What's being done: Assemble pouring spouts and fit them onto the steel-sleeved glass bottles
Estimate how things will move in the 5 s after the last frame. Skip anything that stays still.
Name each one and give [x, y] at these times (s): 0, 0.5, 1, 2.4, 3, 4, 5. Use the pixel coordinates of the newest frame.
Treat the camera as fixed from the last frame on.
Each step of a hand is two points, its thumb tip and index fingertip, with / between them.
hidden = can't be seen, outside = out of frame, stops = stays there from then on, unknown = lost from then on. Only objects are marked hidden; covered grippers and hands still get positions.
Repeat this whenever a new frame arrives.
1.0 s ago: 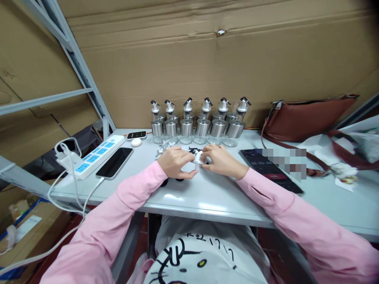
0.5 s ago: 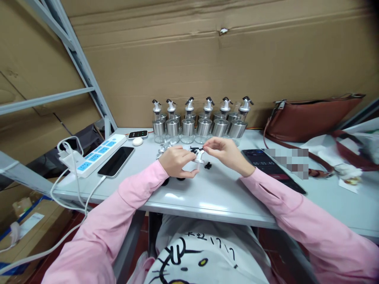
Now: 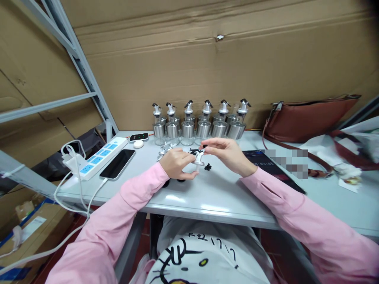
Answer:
small black spout cap: [204, 146] [203, 146] [203, 149] [206, 154] [206, 155] [209, 146] [204, 151]
round black ribbed stopper: [181, 180] [181, 180] [181, 180] [181, 180] [181, 180] [181, 180] [192, 159]
left hand: [198, 171]/[192, 164] [198, 171]/[192, 164] [196, 169]/[192, 163] [198, 172]/[195, 165] [198, 173]/[195, 166] [178, 172]/[180, 174] [186, 157]/[187, 158]
right hand: [203, 150]/[201, 144] [203, 148]/[200, 146] [204, 151]/[202, 148] [206, 154]/[199, 154] [205, 156]/[201, 155] [203, 150]/[201, 152] [199, 156]/[197, 155]

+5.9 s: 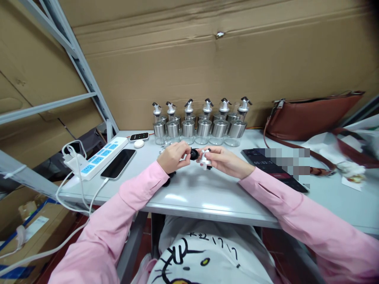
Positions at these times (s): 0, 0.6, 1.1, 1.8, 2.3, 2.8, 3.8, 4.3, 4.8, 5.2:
silver pouring spout body: [205, 160] [205, 157] [208, 152] [210, 146] [210, 143] [206, 146] [206, 147] [205, 147] [205, 148] [200, 144]
small black spout cap: [209, 151] [211, 149] [215, 145] hidden hidden hidden hidden hidden hidden hidden
round black ribbed stopper: [194, 155] [196, 151] [198, 150] [199, 150] [200, 151] [201, 152] [201, 153] [201, 154] [202, 154] [199, 150]
left hand: [187, 154]/[188, 157] [190, 153]/[194, 151] [192, 154]/[199, 151] [192, 156]/[198, 154] [195, 157]/[200, 156] [197, 160]/[202, 158] [198, 159]/[199, 157] [198, 160]/[206, 144] [198, 159]/[204, 143] [197, 156]/[200, 141]
right hand: [205, 155]/[199, 153] [205, 153]/[201, 152] [209, 150]/[204, 149] [211, 143]/[209, 142] [211, 140]/[210, 141] [208, 143]/[205, 144] [206, 144]/[203, 147] [205, 145]/[203, 148] [205, 145]/[202, 151] [203, 157]/[202, 145]

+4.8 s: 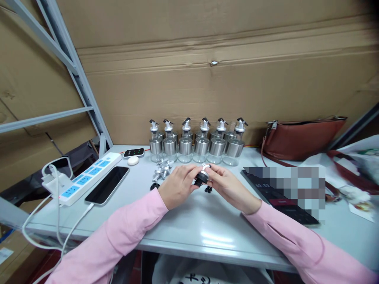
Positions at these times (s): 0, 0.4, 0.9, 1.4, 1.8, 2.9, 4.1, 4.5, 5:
silver pouring spout body: [204, 171] [200, 166] [200, 169] [200, 171] [201, 174] [202, 173] [189, 166] [187, 166] [189, 170]
round black ribbed stopper: [201, 178] [198, 174] [199, 175] [200, 179] [201, 183] [201, 182] [188, 175] stops
left hand: [197, 183]/[203, 166] [197, 181]/[200, 164] [200, 185]/[199, 166] [202, 192]/[200, 170] [202, 193]/[203, 174] [200, 189]/[203, 178] [195, 178]/[194, 170] [195, 177]/[190, 171] [199, 183]/[192, 162]
right hand: [204, 168]/[201, 174] [202, 182]/[201, 168] [202, 184]/[200, 170] [203, 188]/[202, 173] [205, 190]/[205, 182] [204, 187]/[207, 183] [194, 184]/[190, 181] [194, 190]/[191, 189] [197, 189]/[198, 192]

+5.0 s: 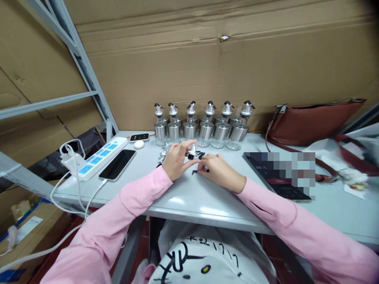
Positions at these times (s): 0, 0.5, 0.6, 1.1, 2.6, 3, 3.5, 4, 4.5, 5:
silver pouring spout body: [193, 150] [197, 156] [196, 156] [197, 156] [196, 156] [195, 157] stops
black spout lever: [195, 171] [201, 146] [200, 146] [201, 147] [200, 148] [200, 150] stops
left hand: [202, 162]/[196, 142] [201, 164]/[197, 136] [201, 164]/[197, 136] [201, 164]/[198, 137] [197, 160]/[198, 137] [194, 162]/[201, 146] [202, 165]/[199, 146] [201, 166]/[199, 147] [199, 163]/[200, 146] [203, 167]/[202, 146]
right hand: [200, 169]/[200, 172] [204, 150]/[210, 153] [202, 151]/[209, 155] [200, 153]/[208, 156] [200, 154]/[208, 156] [201, 154]/[203, 151] [202, 155]/[198, 157] stops

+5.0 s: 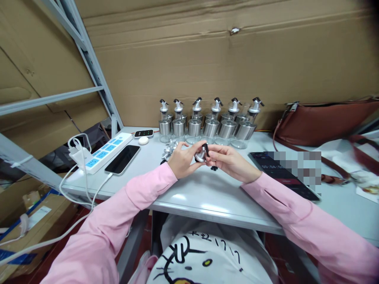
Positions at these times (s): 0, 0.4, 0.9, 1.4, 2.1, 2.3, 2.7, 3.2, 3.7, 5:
left hand: [207, 163]/[207, 143] [210, 168]/[206, 142] [210, 167]/[205, 146] [208, 162]/[203, 146] [203, 160]/[202, 139] [201, 159]/[202, 140] [198, 157]/[202, 141] [201, 160]/[204, 145] [204, 164]/[203, 148] [206, 165]/[206, 145]
right hand: [208, 154]/[202, 151] [208, 155]/[203, 152] [207, 157]/[200, 153] [203, 156]/[204, 157] [205, 153]/[209, 160] [204, 154]/[210, 162] [204, 153]/[211, 162] [204, 153]/[211, 163] [205, 156]/[198, 156] [203, 156]/[204, 160]

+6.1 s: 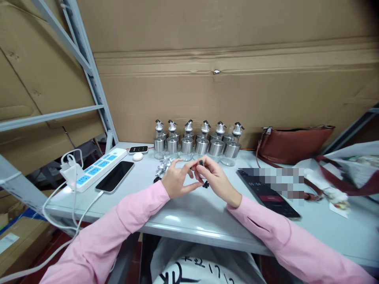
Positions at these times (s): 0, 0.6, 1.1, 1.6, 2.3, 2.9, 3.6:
silver pouring spout body: [198, 170] hidden hidden hidden hidden hidden [203, 160]
black spout lever: [201, 163] [230, 100] [236, 118] [331, 73] [215, 166] [218, 150] [210, 151]
steel-sleeved glass bottle: [228, 139] [228, 139] [229, 136] [256, 98] [194, 184] [197, 187] [198, 190]
left hand: [200, 184]/[198, 162] [195, 177]/[197, 170] [194, 175]/[196, 173] [200, 189]/[193, 155] [200, 204]/[200, 182] [200, 209]/[200, 187] [201, 211]/[200, 188]
right hand: [197, 164]/[198, 169] [223, 108]/[228, 104] [231, 125]/[233, 123] [305, 65]/[305, 44] [196, 170]/[191, 163] [200, 145]/[206, 145] [200, 149]/[202, 149]

